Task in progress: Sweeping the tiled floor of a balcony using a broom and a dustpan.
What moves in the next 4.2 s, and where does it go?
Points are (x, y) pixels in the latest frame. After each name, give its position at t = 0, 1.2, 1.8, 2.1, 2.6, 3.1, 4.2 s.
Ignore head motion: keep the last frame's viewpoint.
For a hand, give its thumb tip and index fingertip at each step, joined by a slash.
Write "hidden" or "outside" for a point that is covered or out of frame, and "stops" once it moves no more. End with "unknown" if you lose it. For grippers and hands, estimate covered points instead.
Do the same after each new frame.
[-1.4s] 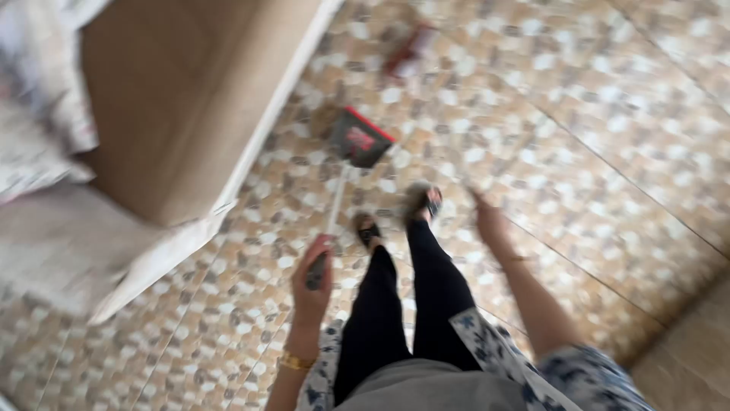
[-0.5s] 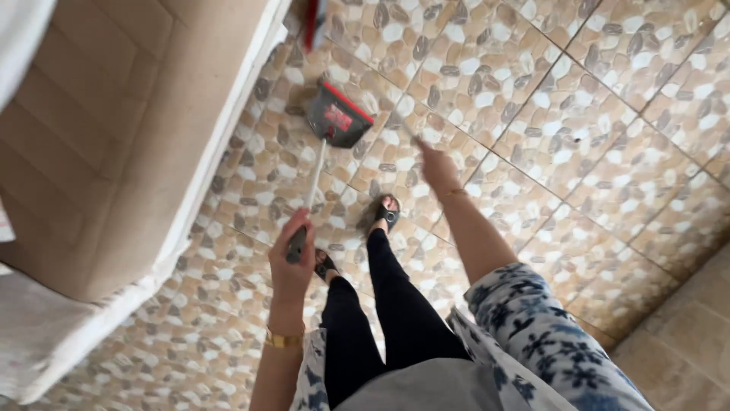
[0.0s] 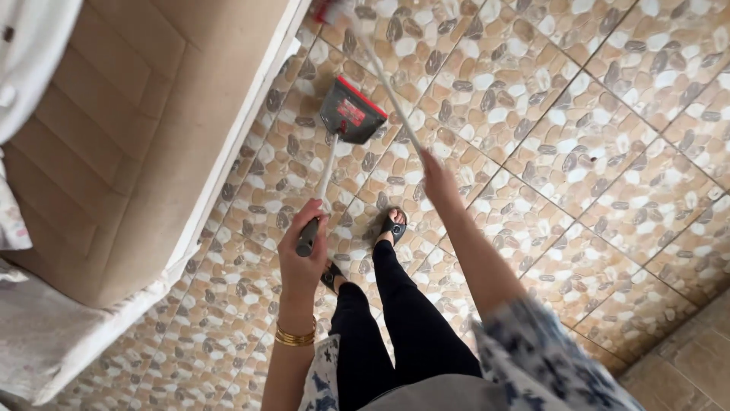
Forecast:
grey and red long-handled dustpan: (349, 114) (382, 137) (382, 133) (381, 134) (377, 136) (402, 130) (471, 122)
red broom with white handle: (382, 78) (514, 177) (410, 204) (395, 191) (470, 220) (436, 221) (452, 214)
left hand: (326, 220)/(324, 213) (330, 230)/(329, 223) (349, 201)/(344, 196) (332, 182)/(330, 176) (323, 195)/(321, 190) (333, 193)/(333, 188) (414, 200)/(414, 195)
right hand: (423, 168)/(418, 146) (489, 276)/(502, 256) (400, 304)/(408, 287) (376, 264)/(381, 248) (434, 267)/(441, 258) (401, 305)/(403, 294) (414, 271)/(404, 265)

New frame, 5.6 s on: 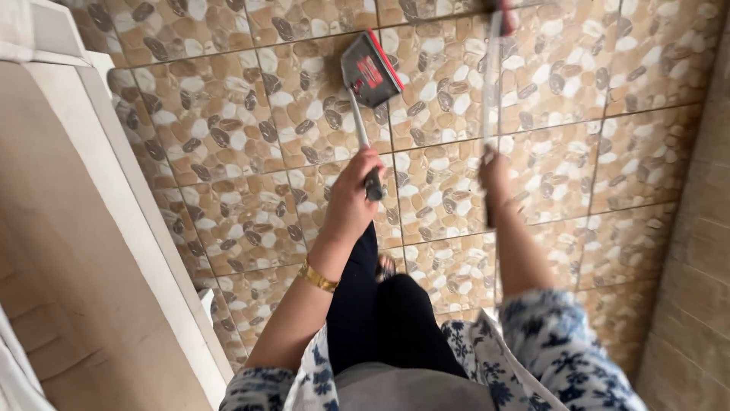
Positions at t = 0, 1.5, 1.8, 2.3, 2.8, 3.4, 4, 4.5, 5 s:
grey and red long-handled dustpan: (368, 73) (302, 62) (302, 58) (304, 64) (269, 42) (213, 29) outside outside outside
red broom with white handle: (492, 97) (417, 73) (396, 44) (405, 86) outside outside outside outside outside
left hand: (385, 172)/(382, 172) (352, 111)/(345, 110) (356, 110)/(350, 111) (360, 110)/(352, 110) (314, 147)/(309, 144) (313, 123)/(304, 117) (255, 38)/(243, 36) (264, 16)/(256, 19) (281, 30)/(276, 31)
right hand: (489, 153)/(486, 145) (508, 97)/(492, 87) (465, 90)/(446, 77) (477, 134)/(459, 120) (453, 28)/(448, 15) outside outside outside (502, 23)/(474, 10)

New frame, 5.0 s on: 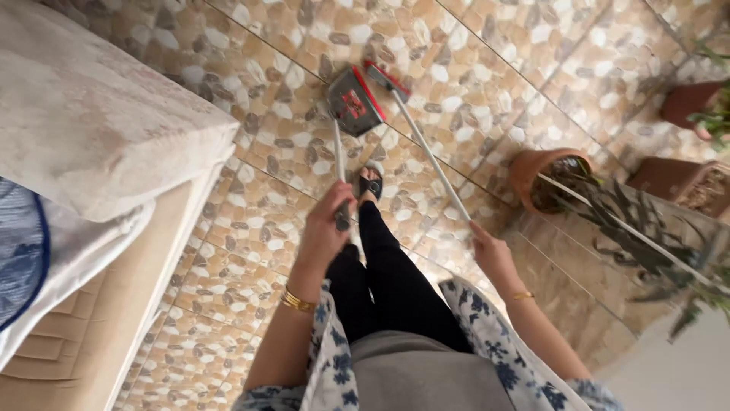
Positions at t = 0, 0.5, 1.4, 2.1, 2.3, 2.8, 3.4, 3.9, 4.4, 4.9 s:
grey and red long-handled dustpan: (354, 105) (345, 120) (353, 115) (356, 126) (355, 131) (358, 127) (398, 108) (466, 56) outside (540, 1)
red broom with white handle: (428, 151) (445, 163) (418, 200) (433, 175) (456, 140) (397, 184) (407, 245) (437, 180) (458, 106) (497, 87)
left hand: (360, 203)/(357, 199) (337, 213)/(334, 208) (330, 203)/(328, 195) (316, 202)/(314, 197) (314, 212)/(311, 204) (340, 210)/(339, 205) (340, 163)/(340, 156) (381, 103)/(381, 97) (403, 57)/(406, 51) (438, 49)/(441, 43)
right hand: (477, 243)/(469, 222) (432, 235)/(433, 216) (405, 282)/(411, 268) (408, 244)/(417, 229) (431, 196)/(438, 183) (384, 270)/(389, 250) (373, 285)/(382, 278) (406, 229)/(413, 223) (420, 175)/(428, 168) (442, 148)/(456, 131)

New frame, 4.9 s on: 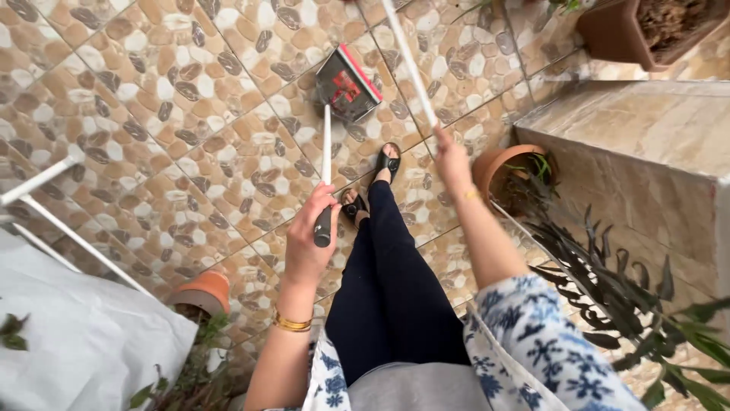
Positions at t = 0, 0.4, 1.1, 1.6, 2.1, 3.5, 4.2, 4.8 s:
grey and red long-handled dustpan: (344, 88) (353, 72) (385, 78) (393, 89) (396, 90) (374, 176) outside outside
red broom with white handle: (411, 66) (453, 121) (511, 161) (431, 183) (413, 167) (467, 168) outside (474, 362)
left hand: (341, 205)/(338, 203) (351, 189)/(348, 188) (366, 203)/(363, 199) (393, 191)/(390, 180) (403, 185)/(400, 174) (371, 250)/(368, 249) outside outside
right hand: (436, 151)/(428, 128) (467, 214)/(467, 192) (493, 239)/(501, 224) (416, 280)/(427, 257) (395, 267)/(407, 240) (507, 222)/(505, 205) outside (533, 375)/(515, 364)

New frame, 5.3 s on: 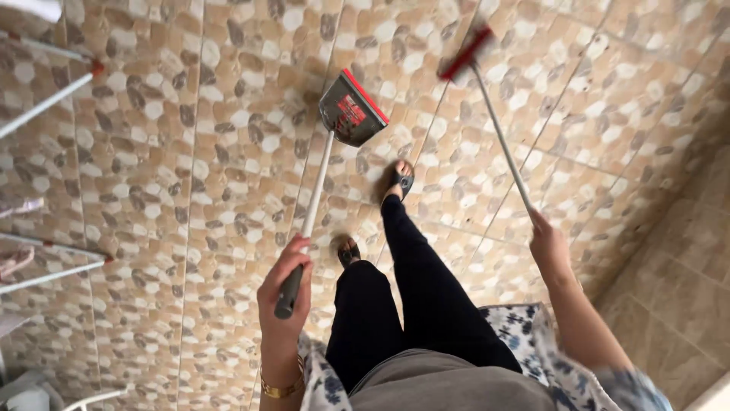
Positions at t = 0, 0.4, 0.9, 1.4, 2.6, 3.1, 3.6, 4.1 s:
grey and red long-handled dustpan: (349, 112) outside outside outside outside outside outside outside
red broom with white handle: (500, 135) (467, 2) outside outside outside outside outside outside
left hand: (310, 271)/(312, 259) (360, 106)/(361, 102) outside outside outside outside outside outside
right hand: (538, 231)/(530, 211) (506, 85)/(496, 61) (516, 20)/outside outside outside outside outside outside

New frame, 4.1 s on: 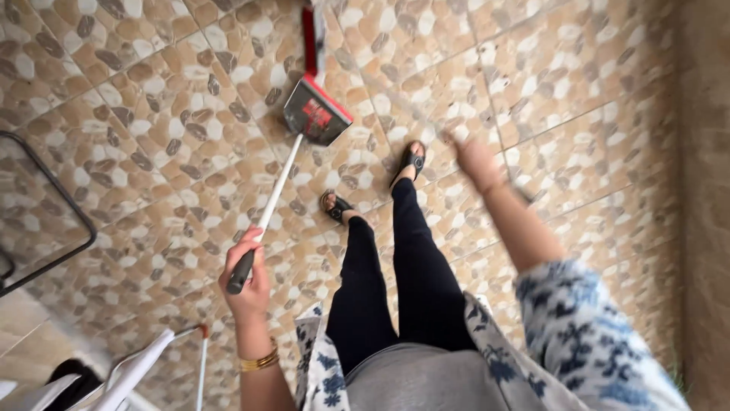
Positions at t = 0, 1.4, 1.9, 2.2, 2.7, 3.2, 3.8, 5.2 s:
grey and red long-handled dustpan: (315, 114) outside outside outside (487, 74) (457, 107) (480, 125) (465, 154)
red broom with white handle: (388, 94) (560, 6) (614, 64) (567, 91) (545, 124) (512, 111) (570, 173) (498, 178)
left hand: (258, 246)/(260, 246) (429, 61)/(429, 61) (449, 96)/(450, 95) (465, 113)/(465, 115) (451, 168)/(450, 167) (426, 193)/(425, 190) (443, 204)/(442, 202) (446, 228)/(443, 226)
right hand: (458, 144)/(446, 129) (568, 89)/(567, 75) (624, 161)/(629, 148) (563, 170)/(571, 154) (539, 184)/(543, 172) (523, 168)/(520, 153) (564, 241)/(567, 224) (490, 252)/(495, 237)

